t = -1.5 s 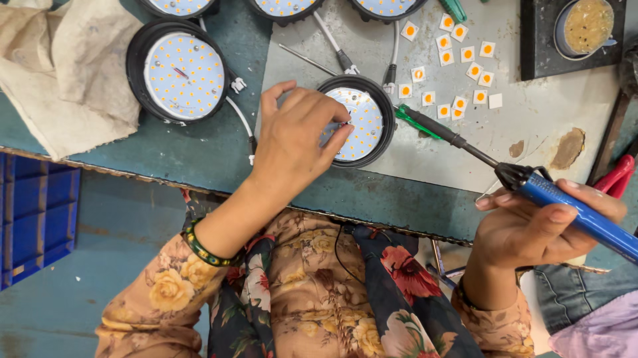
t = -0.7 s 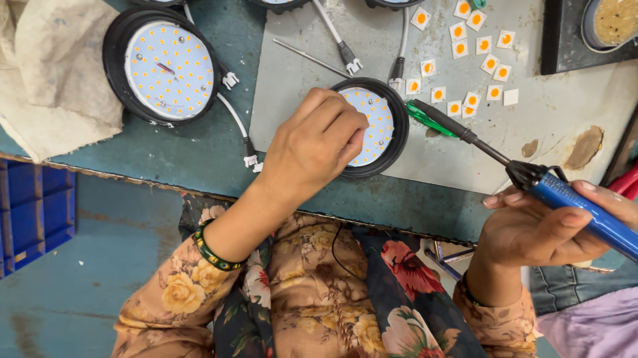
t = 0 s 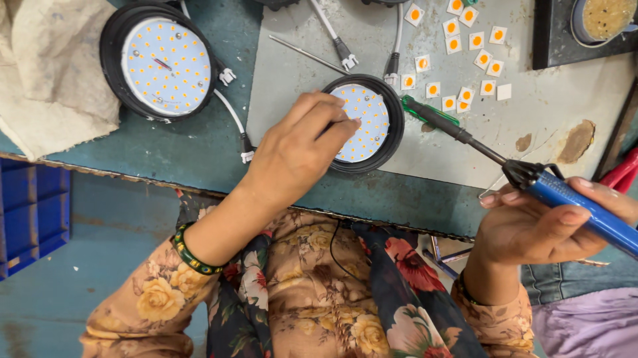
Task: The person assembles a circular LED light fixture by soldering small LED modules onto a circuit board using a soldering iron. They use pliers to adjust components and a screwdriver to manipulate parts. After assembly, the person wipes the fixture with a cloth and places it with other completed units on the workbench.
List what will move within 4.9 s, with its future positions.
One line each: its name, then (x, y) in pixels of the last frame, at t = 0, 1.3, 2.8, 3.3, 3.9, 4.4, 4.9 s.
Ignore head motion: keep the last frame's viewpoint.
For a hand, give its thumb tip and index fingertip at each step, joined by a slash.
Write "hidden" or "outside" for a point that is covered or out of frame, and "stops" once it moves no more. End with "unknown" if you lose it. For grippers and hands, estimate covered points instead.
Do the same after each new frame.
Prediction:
blue soldering iron: (546, 187) (538, 185) (517, 183) (500, 192) (474, 199) (465, 199) (441, 216)
round black LED light fixture: (357, 123) (356, 125) (346, 136) stops
left hand: (341, 135)/(353, 122) (331, 152)/(347, 129) (345, 142)/(338, 136) (340, 142)/(333, 136) (339, 141)/(326, 138) stops
right hand: (579, 213)/(586, 193) (566, 204)/(568, 187) (549, 199)/(561, 184) (529, 211)/(544, 196) (494, 221)/(523, 200) (483, 222)/(515, 197) (447, 246)/(482, 217)

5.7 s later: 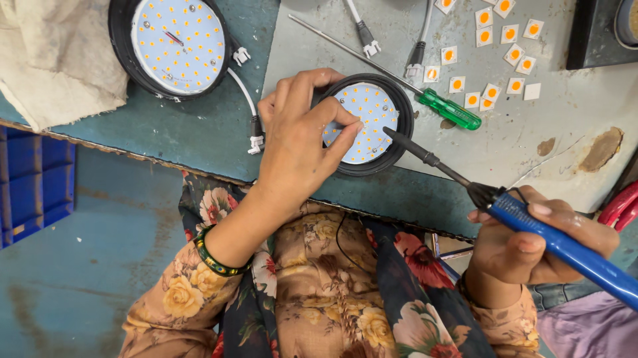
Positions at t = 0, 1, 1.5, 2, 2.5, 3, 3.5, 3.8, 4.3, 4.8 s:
blue soldering iron: (510, 211) (477, 202) (465, 211) (555, 197) (577, 132) (577, 115) (583, 136) (589, 137) (588, 141) (603, 155)
round black LED light fixture: (362, 124) (354, 130) (353, 130) (354, 132) (329, 167) outside outside outside hidden hidden
round black LED light fixture: (172, 41) (172, 41) (172, 41) (172, 41) (172, 41) (172, 41) (172, 41) (172, 41) (316, 159) (338, 144)
left hand: (357, 130)/(346, 125) (350, 135)/(343, 129) (351, 135)/(344, 129) (353, 133)/(346, 125) (327, 198)/(339, 195) outside outside (218, 115)/outside (326, 223)/(301, 106) (323, 163)/(317, 136)
right hand: (531, 237)/(565, 216) (491, 225)/(527, 201) (474, 242)/(517, 217) (594, 229)/(597, 202) (626, 156)/(586, 144) (623, 140)/(577, 122) (628, 162)/(581, 145) (633, 162)/(587, 144) (637, 164)/(596, 143) outside/(607, 155)

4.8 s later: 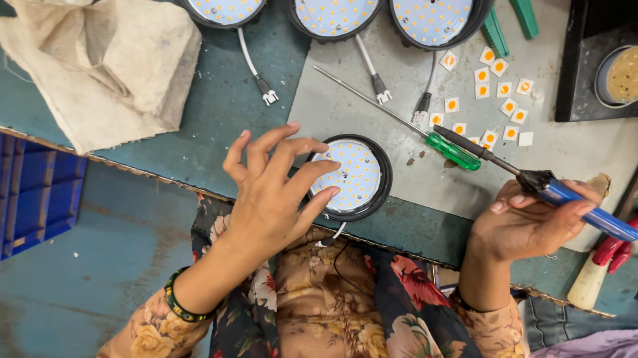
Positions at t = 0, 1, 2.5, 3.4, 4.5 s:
blue soldering iron: (556, 192) (552, 192) (543, 195) (509, 209) (473, 218)
round black LED light fixture: (346, 177) (343, 180) (336, 168) (333, 158) (334, 156)
left hand: (337, 190)/(335, 168) (334, 185)/(333, 179) (333, 176)/(329, 169) (309, 175)/(321, 159) (322, 164)/(316, 159)
right hand: (597, 214)/(559, 192) (586, 213)/(553, 193) (581, 217)/(549, 195) (545, 232)/(531, 209) (493, 238)/(505, 218)

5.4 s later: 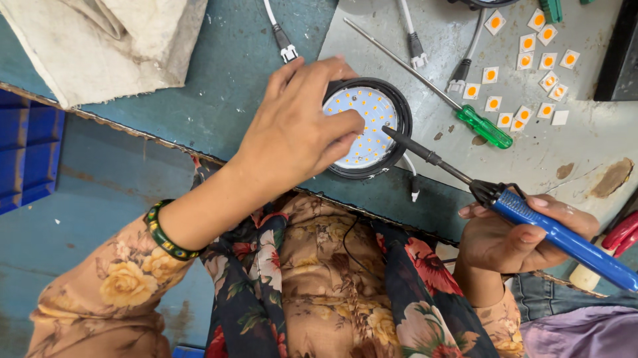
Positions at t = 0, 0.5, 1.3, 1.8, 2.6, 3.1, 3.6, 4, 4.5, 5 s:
blue soldering iron: (512, 206) (509, 207) (479, 204) (476, 203) (450, 218) (469, 214) (469, 211) (467, 210) (459, 214) (448, 217)
left hand: (352, 141)/(353, 127) (347, 140)/(340, 131) (346, 138)/(338, 131) stops
right hand: (540, 230)/(545, 207) (534, 230)/(540, 208) (497, 231)/(522, 205) (490, 231)/(518, 206) (451, 243)/(486, 222) (484, 240)/(516, 215) (486, 233)/(517, 212) (484, 234)/(516, 211) (472, 237)/(504, 214) (456, 244)/(493, 221)

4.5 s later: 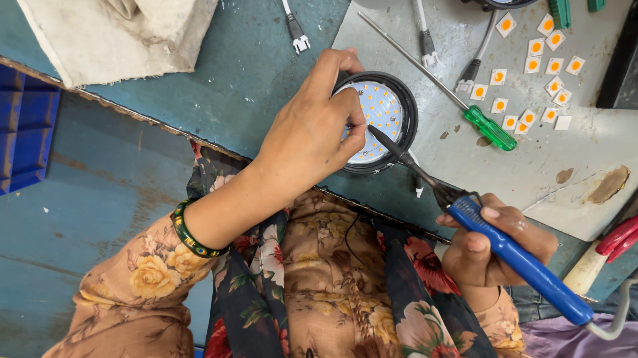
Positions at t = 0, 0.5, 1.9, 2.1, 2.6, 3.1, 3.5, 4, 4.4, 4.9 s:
blue soldering iron: (467, 213) (456, 216) (489, 204) (485, 200) (471, 210) (476, 205) (473, 208) outside outside outside
round black LED light fixture: (367, 121) (364, 121) (374, 119) (375, 119) (371, 117) (373, 117) (373, 117) (385, 116) (383, 118) (388, 121)
left hand: (358, 130)/(345, 125) (357, 129)/(347, 125) (363, 127)/(358, 119) (364, 126)/(359, 118) (361, 125)/(357, 115) (363, 124)/(356, 116) (363, 124)/(357, 114) (377, 120)/(374, 106) (377, 126)/(382, 111) (381, 128)/(384, 115)
right hand: (479, 235)/(511, 215) (464, 242)/(501, 221) (501, 229)/(525, 208) (498, 228)/(523, 206) (477, 233)/(508, 213) (487, 225)/(512, 208) (481, 228)/(508, 212) outside outside outside

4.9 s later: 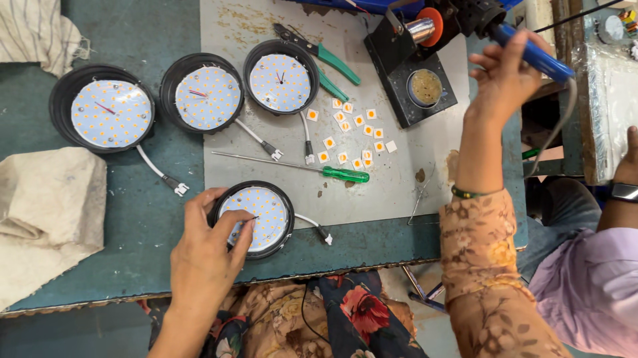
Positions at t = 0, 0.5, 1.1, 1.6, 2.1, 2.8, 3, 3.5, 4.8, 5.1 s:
round black LED light fixture: (253, 219) (256, 217) (249, 220) (250, 226) (248, 230) (244, 235) (243, 236) (238, 232) (209, 232) (229, 230)
green-handled wire stripper pliers: (319, 57) (319, 57) (319, 57) (319, 57) (319, 57) (330, 57) (385, 66) (325, 233) (279, 208) (300, 226)
left hand: (252, 226)/(247, 217) (254, 223)/(249, 215) (247, 225)/(238, 220) (247, 230)/(240, 225) (243, 233)/(237, 227) (241, 238)/(236, 232) (239, 240)/(235, 233) (237, 234)/(229, 233) (212, 233)/(197, 227) (202, 225)/(179, 206)
right hand: (524, 36)/(522, 34) (386, 148)/(390, 140) (405, 190)/(412, 183) (353, 203)/(358, 194) (345, 116)/(346, 95) (340, 65)/(351, 53) (384, 65)/(382, 64) (324, 246)/(314, 228) (308, 247)/(300, 205) (326, 260)/(312, 221)

